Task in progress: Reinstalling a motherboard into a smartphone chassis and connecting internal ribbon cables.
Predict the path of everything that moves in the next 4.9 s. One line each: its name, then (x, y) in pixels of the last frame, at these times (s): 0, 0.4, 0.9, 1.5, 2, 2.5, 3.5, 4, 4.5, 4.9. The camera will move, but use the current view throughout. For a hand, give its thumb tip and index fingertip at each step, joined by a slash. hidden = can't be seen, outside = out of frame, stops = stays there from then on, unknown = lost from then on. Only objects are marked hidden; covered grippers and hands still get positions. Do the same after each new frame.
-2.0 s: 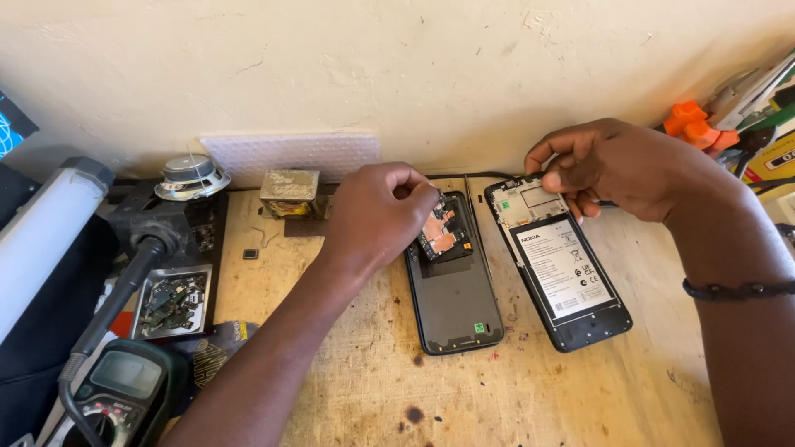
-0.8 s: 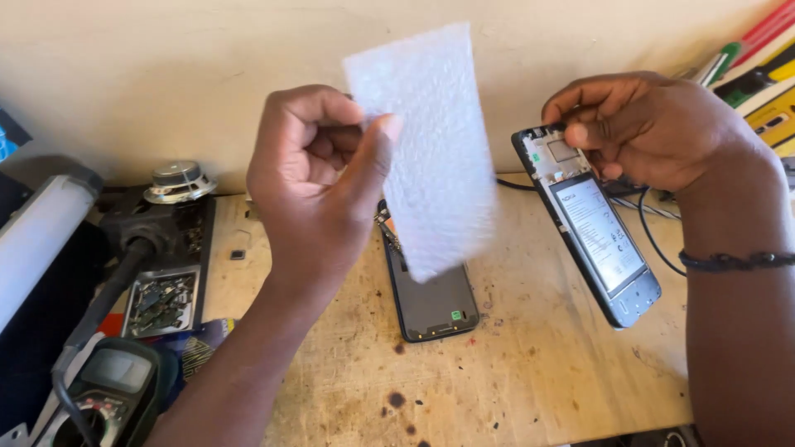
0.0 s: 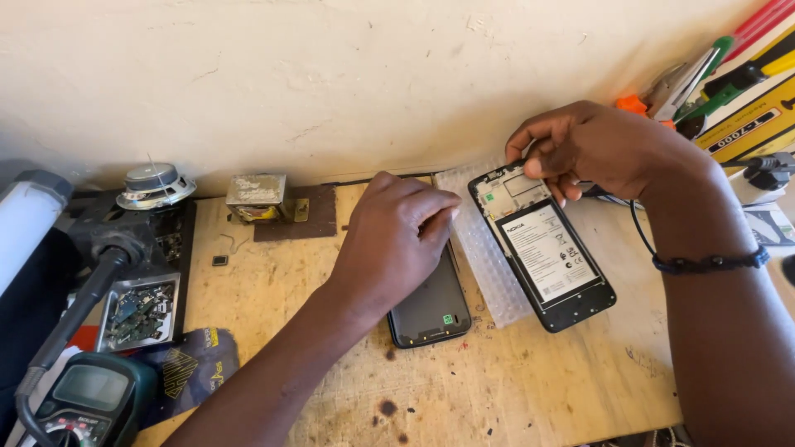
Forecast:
motherboard with copper foil: hidden hidden (403, 236) (402, 226) (411, 213) (411, 222) (404, 246) (404, 246) (416, 230) (418, 228)
phone chassis with Nokia battery: (543, 246) (529, 252) (520, 256) stops
left hand: (455, 213)/(460, 201) (443, 205)/(440, 191) (401, 212)/(374, 191) (394, 219)/(390, 203) (421, 218)/(415, 188) (419, 222)/(417, 189) (421, 241)/(417, 215) (419, 241)/(416, 215) (420, 229)/(417, 200) (420, 224)/(415, 197)
right hand: (527, 173)/(509, 170) (518, 181)/(499, 182) (505, 180)/(500, 189) (446, 189)/(433, 178) (435, 195)/(423, 179) (426, 201)/(424, 187) (425, 226)/(425, 212) (422, 222)/(424, 211) (432, 206)/(431, 189) (438, 202)/(435, 181)

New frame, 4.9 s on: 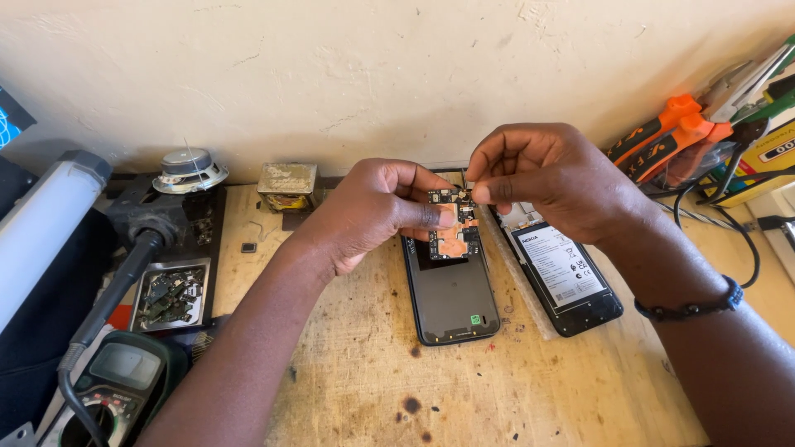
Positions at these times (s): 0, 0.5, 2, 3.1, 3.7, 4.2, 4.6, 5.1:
motherboard with copper foil: (452, 225) (453, 225) (456, 223) (460, 195) (463, 195) (459, 194) (467, 191) (470, 192)
left hand: (454, 221)/(449, 193) (457, 224)/(453, 195) (457, 226)/(453, 193) (466, 208)/(453, 185) (467, 208)/(451, 185) (461, 208)/(447, 188) stops
right hand: (474, 199)/(471, 177) (472, 201)/(470, 180) (474, 198)/(472, 180) (456, 182)/(460, 165) (461, 171)/(465, 164) (454, 179)/(450, 167) (481, 160)/(479, 158) (478, 170)/(479, 161)

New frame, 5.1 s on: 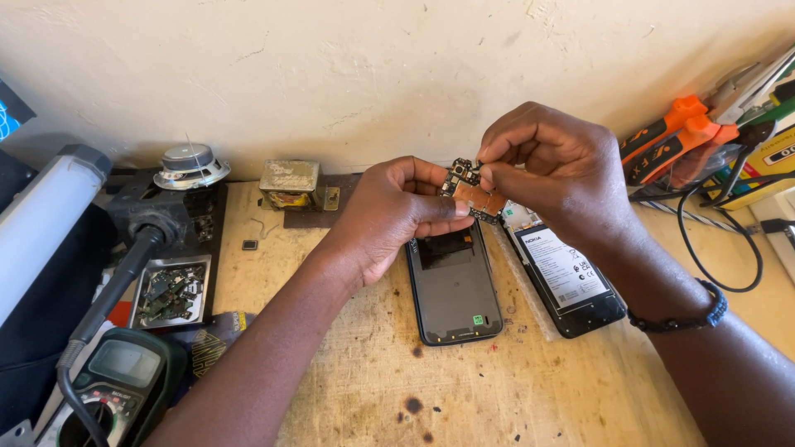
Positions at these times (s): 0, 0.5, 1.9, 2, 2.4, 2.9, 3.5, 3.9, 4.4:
motherboard with copper foil: (475, 192) (475, 194) (476, 194) (476, 194) (476, 193) (458, 173) (471, 200) (472, 205) (470, 210)
tiny camera module: (477, 164) (478, 165) (478, 164) (477, 164) (478, 164) (466, 257) (450, 282) stops
left hand: (463, 208)/(453, 188) (465, 209)/(453, 190) (466, 210)/(454, 190) (464, 209)/(454, 190) (467, 209)/(456, 191) (446, 192)/(433, 169) (472, 204)/(462, 185) (476, 200)/(470, 183) (473, 203)/(471, 184)
right hand: (484, 170)/(486, 161) (482, 171)/(490, 162) (483, 170)/(490, 161) (483, 170)/(490, 161) (482, 169)/(488, 161) (473, 253)/(470, 256) (469, 180)/(466, 175) (471, 177)/(469, 179) (469, 185)/(471, 186)

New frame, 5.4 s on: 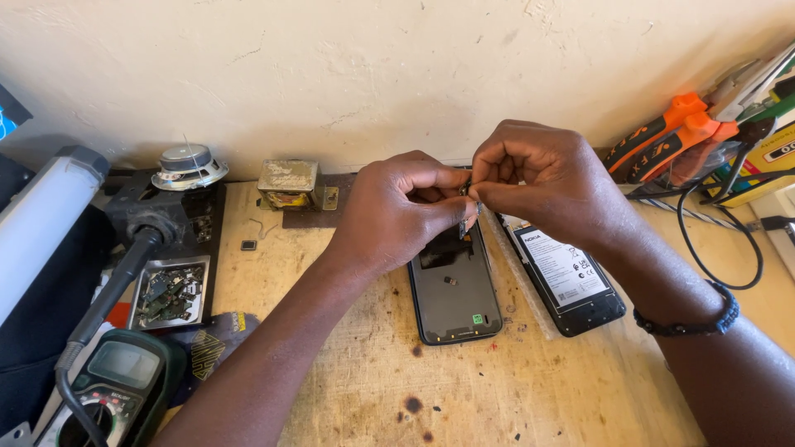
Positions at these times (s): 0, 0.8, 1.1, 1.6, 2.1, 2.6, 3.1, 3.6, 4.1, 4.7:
motherboard with copper foil: (468, 209) (472, 195) (444, 159) (451, 162) (461, 163) (460, 166) (455, 169) (456, 170) (460, 168) (464, 160)
left hand: (477, 208)/(478, 192) (467, 190)/(465, 166) (440, 159)/(447, 158) (436, 169)/(430, 145) (445, 179)/(444, 150) (447, 175)/(446, 150) (464, 180)/(462, 169) (468, 185)/(462, 171) stops
right hand: (474, 190)/(478, 194) (467, 174)/(467, 176) (479, 230)/(475, 234) (485, 166)/(479, 167) (494, 153)/(485, 142) (489, 153)/(491, 142) (461, 169)/(464, 166) (465, 168)/(467, 172) (466, 171)/(468, 172) (462, 166)/(462, 167)

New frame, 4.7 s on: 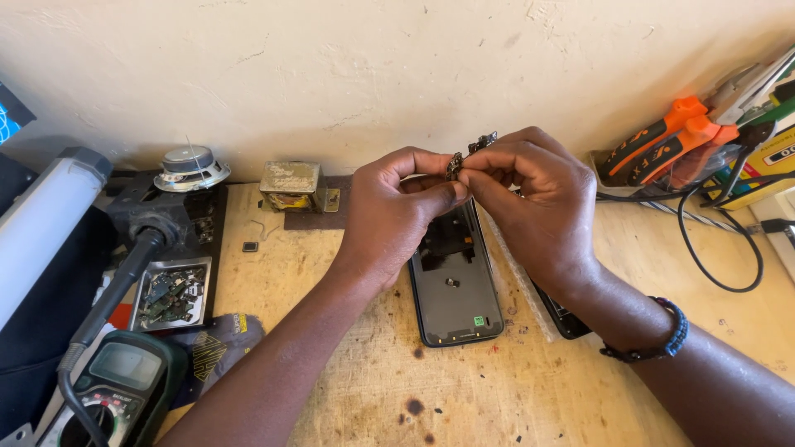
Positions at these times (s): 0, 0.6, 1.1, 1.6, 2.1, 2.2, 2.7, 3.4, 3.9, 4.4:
tiny camera module: hidden hidden hidden hidden hidden hidden hidden (468, 238) (453, 291) (453, 291)
left hand: (468, 189)/(463, 172) (470, 190)/(465, 170) (469, 191)/(466, 164) (469, 183)/(465, 165) (466, 176)/(465, 164) (461, 171)/(467, 170) (450, 166)/(458, 162) (431, 160)/(432, 140) (434, 155)/(441, 150) (448, 168)/(454, 156)
right hand: (465, 167)/(465, 169) (464, 170)/(469, 168) (465, 170)/(466, 170) (463, 170)/(475, 170) (461, 170)/(474, 172) (462, 167)/(474, 164) (465, 162)/(473, 155) (467, 222)/(466, 228) (477, 179)/(472, 177) (482, 157)/(481, 141)

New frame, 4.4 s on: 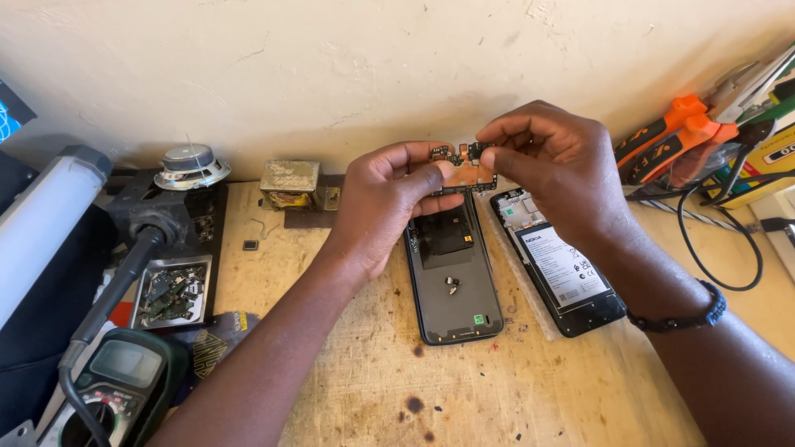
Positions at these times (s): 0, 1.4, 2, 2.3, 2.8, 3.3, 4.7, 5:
left hand: (448, 167)/(454, 155) (468, 187)/(465, 160) (471, 185)/(465, 159) (470, 187)/(467, 157) (475, 188)/(469, 158) (474, 181)/(467, 153) (465, 181)/(465, 153) (466, 183)/(472, 162)
right hand: (482, 156)/(481, 140) (468, 171)/(468, 171) (469, 171)/(469, 173) (473, 174)/(469, 176) (473, 176)/(476, 175) (473, 170)/(477, 165) (464, 167)/(461, 163) (473, 168)/(470, 170)

